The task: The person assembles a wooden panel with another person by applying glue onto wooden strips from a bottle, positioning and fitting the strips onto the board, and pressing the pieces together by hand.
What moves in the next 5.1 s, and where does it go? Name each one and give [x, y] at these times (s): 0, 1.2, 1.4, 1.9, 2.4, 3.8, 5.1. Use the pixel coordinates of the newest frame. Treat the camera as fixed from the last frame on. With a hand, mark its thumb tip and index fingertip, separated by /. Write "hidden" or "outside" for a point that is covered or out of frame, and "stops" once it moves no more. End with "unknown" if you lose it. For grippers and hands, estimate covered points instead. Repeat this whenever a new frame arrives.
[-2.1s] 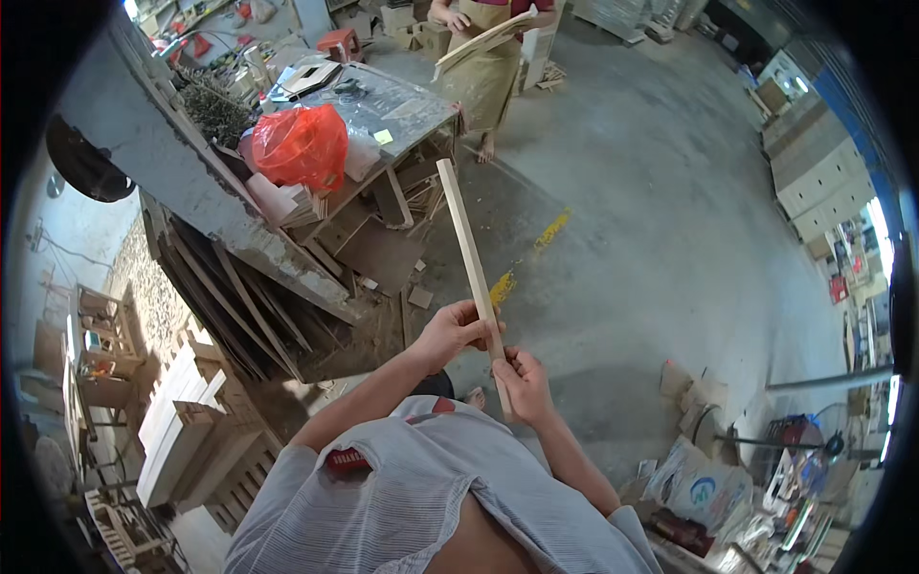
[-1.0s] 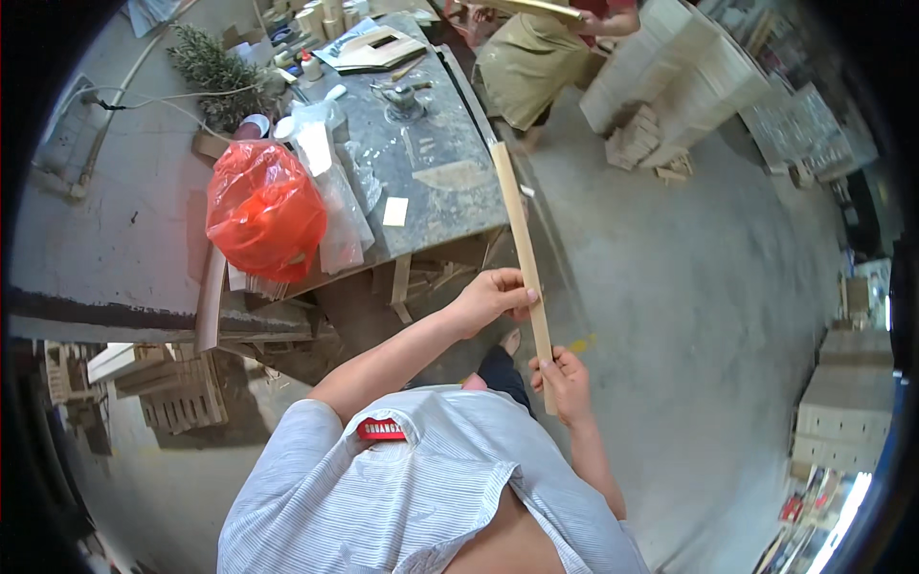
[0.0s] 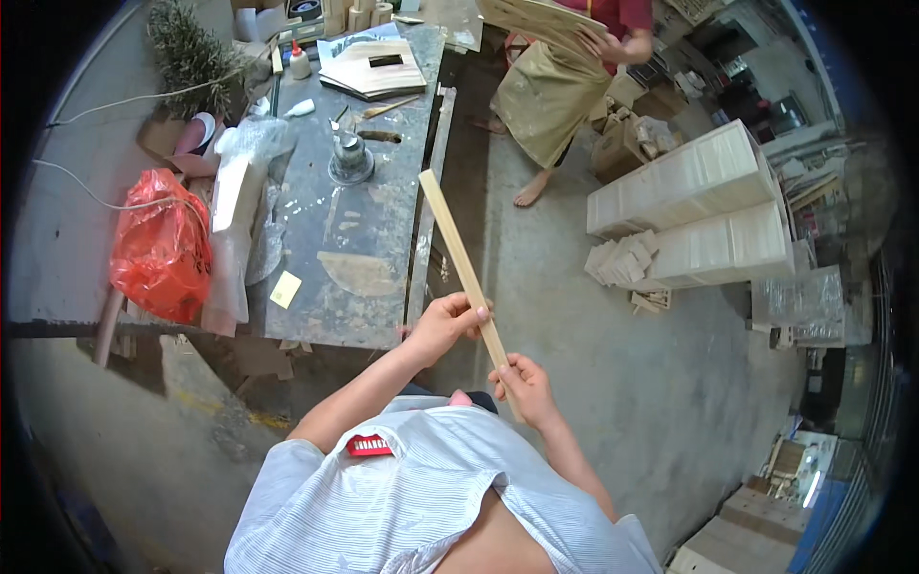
long thin wooden strip: [474, 293] [533, 216] [535, 195] [531, 159] [544, 169] [548, 149] [543, 157]
left hand: [484, 312]/[489, 308] [545, 270]/[533, 256] [549, 225]/[538, 214] [555, 165]/[539, 159] [552, 165]/[542, 165] [554, 143]/[548, 144] [551, 152]/[543, 153]
right hand: [502, 368]/[495, 365] [598, 269]/[593, 262] [602, 242]/[596, 235] [597, 187]/[590, 180] [602, 176]/[594, 172] stops

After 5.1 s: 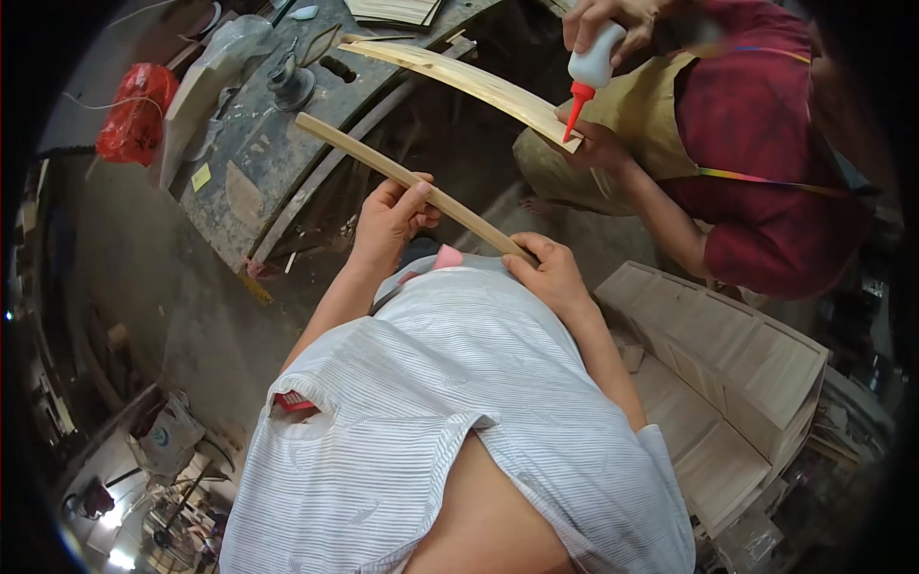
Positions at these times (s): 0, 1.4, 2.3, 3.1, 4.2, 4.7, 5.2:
long thin wooden strip: [418, 185] [427, 163] [422, 158] [427, 169] [418, 167] [422, 167] [415, 170]
left hand: [424, 185]/[430, 179] [445, 171]/[448, 166] [443, 167]/[447, 165] [444, 174]/[447, 171] [445, 174]/[449, 172] unknown
right hand: [510, 259]/[511, 243] [520, 244]/[521, 230] [520, 235]/[521, 222] [519, 246]/[521, 231] [513, 241]/[515, 226] stops

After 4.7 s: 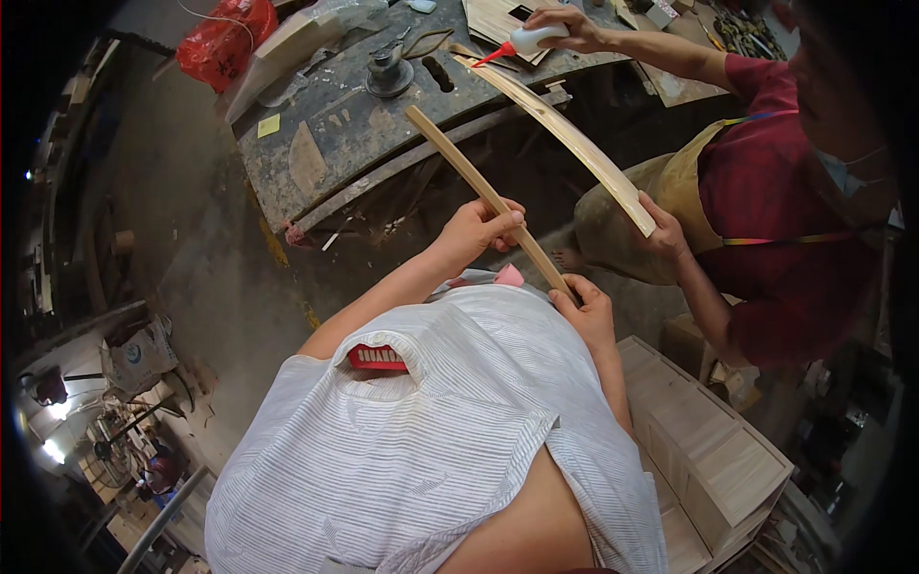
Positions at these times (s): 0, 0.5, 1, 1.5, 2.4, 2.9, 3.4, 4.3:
long thin wooden strip: [495, 201] [490, 203] [501, 204] [490, 231] [517, 180] [487, 204] [470, 212] [455, 208]
right hand: [555, 294]/[559, 282] [551, 294]/[556, 282] [552, 283]/[556, 274] [548, 303]/[552, 294] [561, 286]/[567, 274] [531, 296]/[535, 287] [519, 303]/[524, 290] [511, 302]/[509, 290]

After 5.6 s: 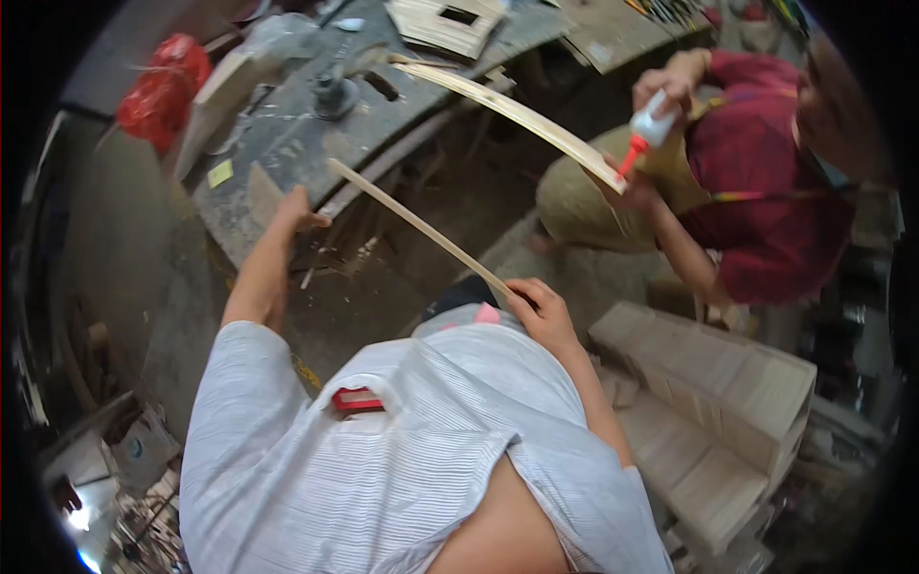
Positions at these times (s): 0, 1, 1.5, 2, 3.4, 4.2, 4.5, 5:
long thin wooden strip: [427, 230] [442, 229] [449, 224] [443, 224] [433, 216] stops
right hand: [511, 300]/[508, 286] [517, 304]/[514, 290] [522, 303]/[520, 291] [520, 299]/[516, 289] [514, 287]/[511, 277] stops

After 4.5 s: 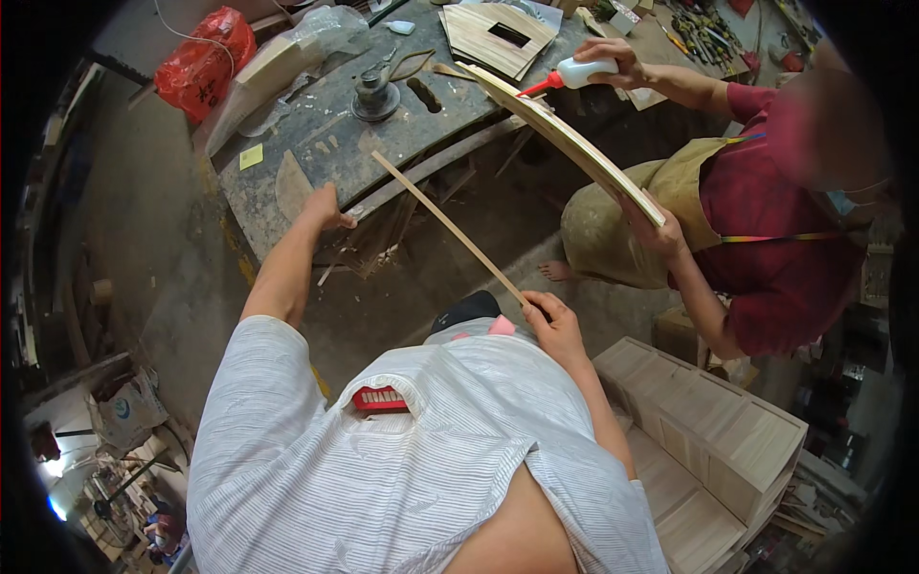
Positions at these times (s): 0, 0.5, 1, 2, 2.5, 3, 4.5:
long thin wooden strip: [455, 230] [453, 228] [448, 234] [493, 200] [508, 198] [520, 195] [592, 164]
right hand: [527, 307]/[525, 297] [527, 308]/[525, 296] [524, 313]/[522, 299] [557, 300]/[552, 284] [559, 305]/[556, 294] [572, 303]/[572, 292] [645, 272]/[650, 260]

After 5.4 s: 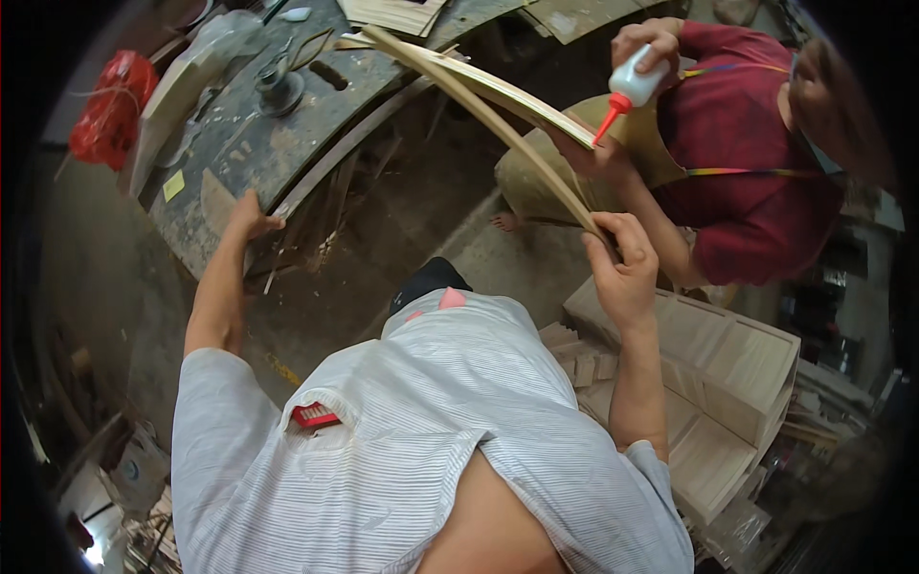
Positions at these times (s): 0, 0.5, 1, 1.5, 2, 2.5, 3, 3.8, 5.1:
long thin wooden strip: [505, 132] [487, 142] [480, 145] [480, 146] [478, 147] [476, 150] [467, 152] [465, 146] [503, 100]
right hand: [592, 238]/[597, 224] [581, 244]/[586, 229] [576, 246]/[582, 231] [573, 245]/[580, 229] [575, 243]/[580, 230] [571, 245]/[575, 230] [568, 245]/[571, 232] [568, 245]/[571, 230] [606, 216]/[606, 201]

